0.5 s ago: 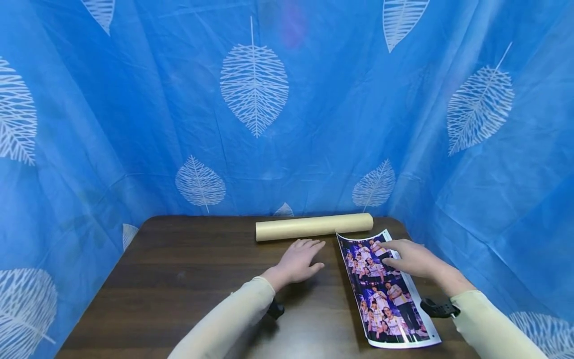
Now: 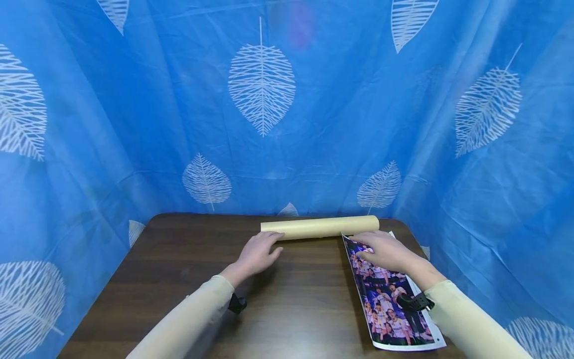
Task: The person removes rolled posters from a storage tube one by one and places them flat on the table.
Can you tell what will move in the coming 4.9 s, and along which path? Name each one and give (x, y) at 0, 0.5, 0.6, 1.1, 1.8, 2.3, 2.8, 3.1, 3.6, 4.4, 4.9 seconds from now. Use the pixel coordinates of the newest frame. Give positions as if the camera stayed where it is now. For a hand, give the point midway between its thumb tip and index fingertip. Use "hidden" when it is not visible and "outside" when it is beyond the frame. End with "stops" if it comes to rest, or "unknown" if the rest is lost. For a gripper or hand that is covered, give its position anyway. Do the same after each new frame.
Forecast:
left hand: (285, 243) (252, 237) (249, 236) (251, 234) (259, 232) (263, 232) stops
right hand: (357, 247) (316, 244) (310, 243) (291, 235) (278, 232) (279, 229) (276, 231) (274, 232) (267, 233) stops

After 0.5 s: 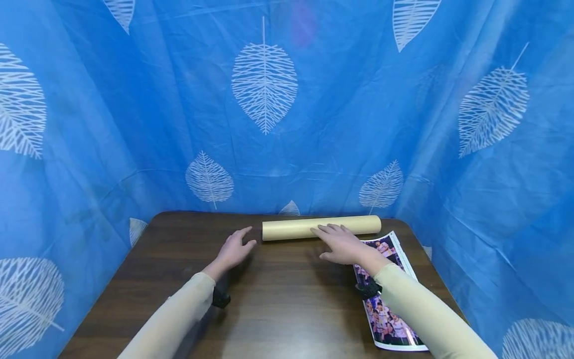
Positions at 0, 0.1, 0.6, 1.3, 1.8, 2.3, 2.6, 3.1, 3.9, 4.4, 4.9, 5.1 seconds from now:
left hand: (254, 235) (251, 234) (253, 232) (261, 230) (265, 230) (266, 231) stops
right hand: (317, 243) (311, 241) (292, 234) (279, 231) (281, 228) (278, 229) (276, 230) (268, 231) stops

